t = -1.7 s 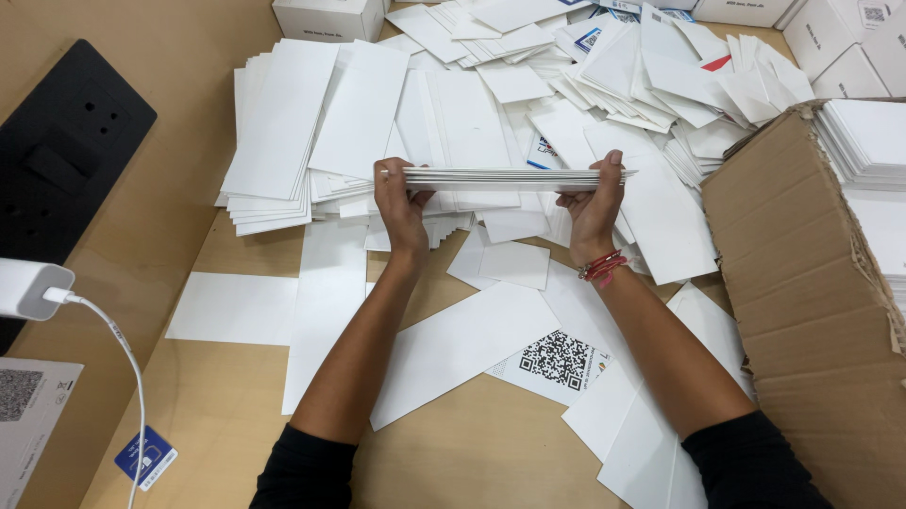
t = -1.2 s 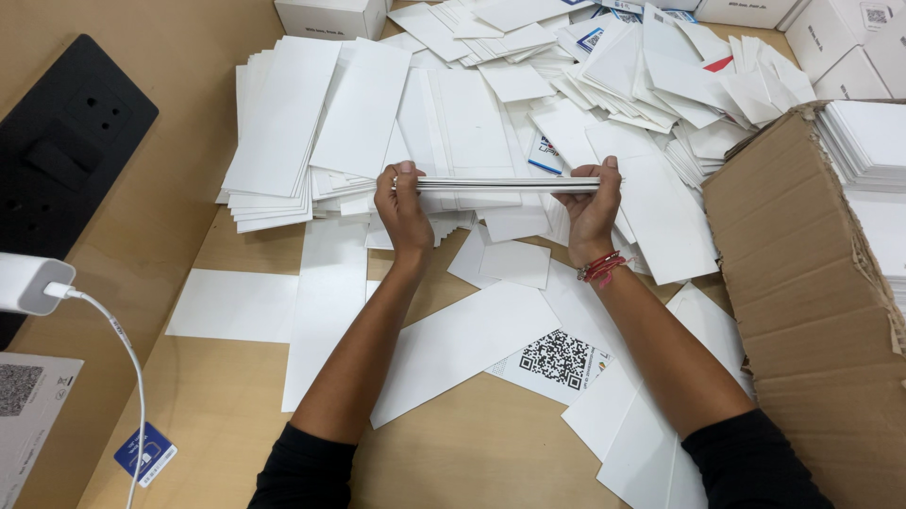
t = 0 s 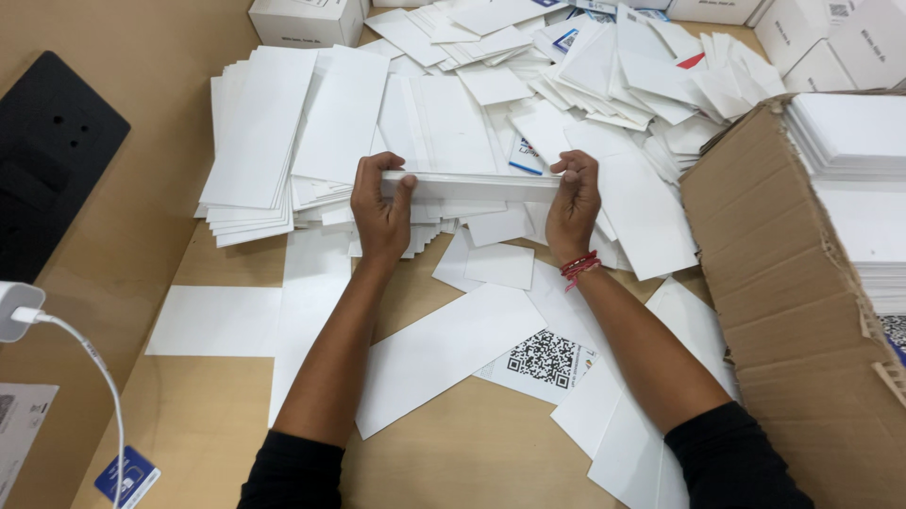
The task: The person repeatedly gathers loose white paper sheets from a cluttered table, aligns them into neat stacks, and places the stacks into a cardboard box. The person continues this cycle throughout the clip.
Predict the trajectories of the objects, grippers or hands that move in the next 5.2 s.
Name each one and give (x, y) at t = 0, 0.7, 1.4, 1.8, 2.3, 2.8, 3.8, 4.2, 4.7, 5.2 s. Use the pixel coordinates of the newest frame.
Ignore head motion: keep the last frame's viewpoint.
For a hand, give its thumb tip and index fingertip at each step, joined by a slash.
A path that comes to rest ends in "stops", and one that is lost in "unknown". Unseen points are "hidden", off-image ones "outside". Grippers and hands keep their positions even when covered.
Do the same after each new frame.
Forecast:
stack of long white paper sheets: (474, 185) (472, 183) (462, 176) (424, 183) (346, 190) (378, 189) (403, 200) (455, 219) (392, 186) (432, 202)
long white paper sheet: (633, 198) (633, 198) (633, 198) (633, 198) (633, 198) (615, 196) (559, 186) (485, 222) hidden hidden
left hand: (415, 170)/(398, 160) (442, 200)/(397, 153) (437, 198)/(358, 143) (448, 182)/(387, 164) (347, 170)/(378, 178) (391, 178)/(402, 172) (412, 193)/(412, 160) (465, 207)/(457, 182) (385, 166)/(366, 147) (443, 184)/(404, 173)
right hand: (569, 167)/(564, 153) (509, 204)/(540, 157) (510, 200)/(547, 160) (494, 205)/(510, 179) (517, 186)/(542, 151) (553, 195)/(587, 152) (527, 179)/(553, 152) (466, 199)/(474, 191) (549, 195)/(479, 192) (521, 196)/(544, 165)

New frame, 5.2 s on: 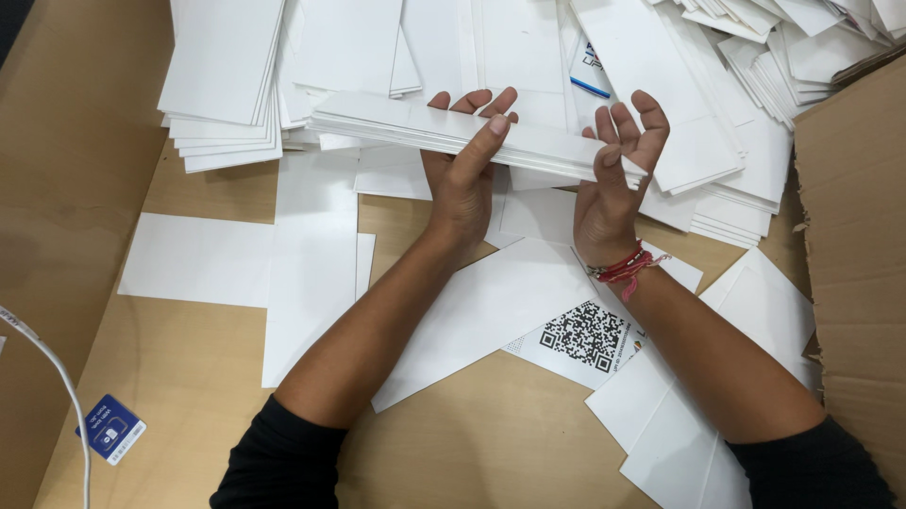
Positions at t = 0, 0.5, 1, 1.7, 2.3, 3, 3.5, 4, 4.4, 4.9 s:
stack of long white paper sheets: (478, 139) (537, 129) (546, 117) (533, 104) (550, 110) (543, 103) (547, 83) outside outside outside
left hand: (499, 119)/(444, 90) (474, 104)/(421, 100) (421, 91)/(422, 119) (469, 98)/(431, 57) (499, 152)/(459, 64) (490, 146)/(445, 65) (497, 163)/(453, 67) (709, 186)/(639, 3) outside outside
right hand: (609, 148)/(642, 97) (666, 95)/(663, 98) (746, 96)/(685, 115) (704, 86)/(687, 92) (599, 140)/(662, 101) (587, 158)/(656, 104) (599, 172)/(674, 108) outside outside outside

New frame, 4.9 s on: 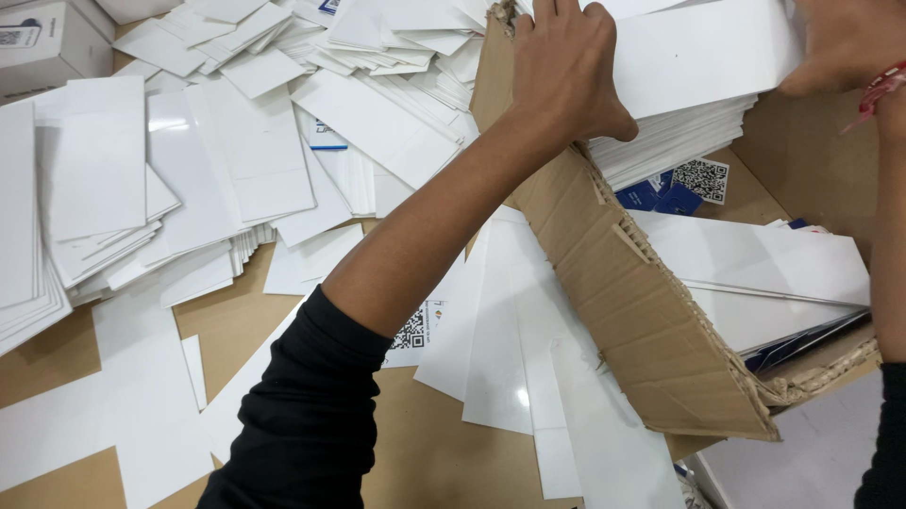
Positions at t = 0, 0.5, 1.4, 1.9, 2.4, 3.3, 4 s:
stack of long white paper sheets: (687, 59) (672, 95) (681, 90) (661, 80) stops
left hand: (613, 126)/(586, 59) (611, 153)/(586, 111) (590, 138)/(592, 118) (578, 116)/(556, 101) (332, 203)/(317, 191) (258, 257)/(214, 217) (252, 257)/(208, 225)
right hand: (773, 100)/(761, 20) (764, 104)/(737, 23) (750, 121)/(789, 78) (759, 102)/(789, 63) (644, 44)/outside (263, 265)/(248, 180) (260, 250)/(247, 194)

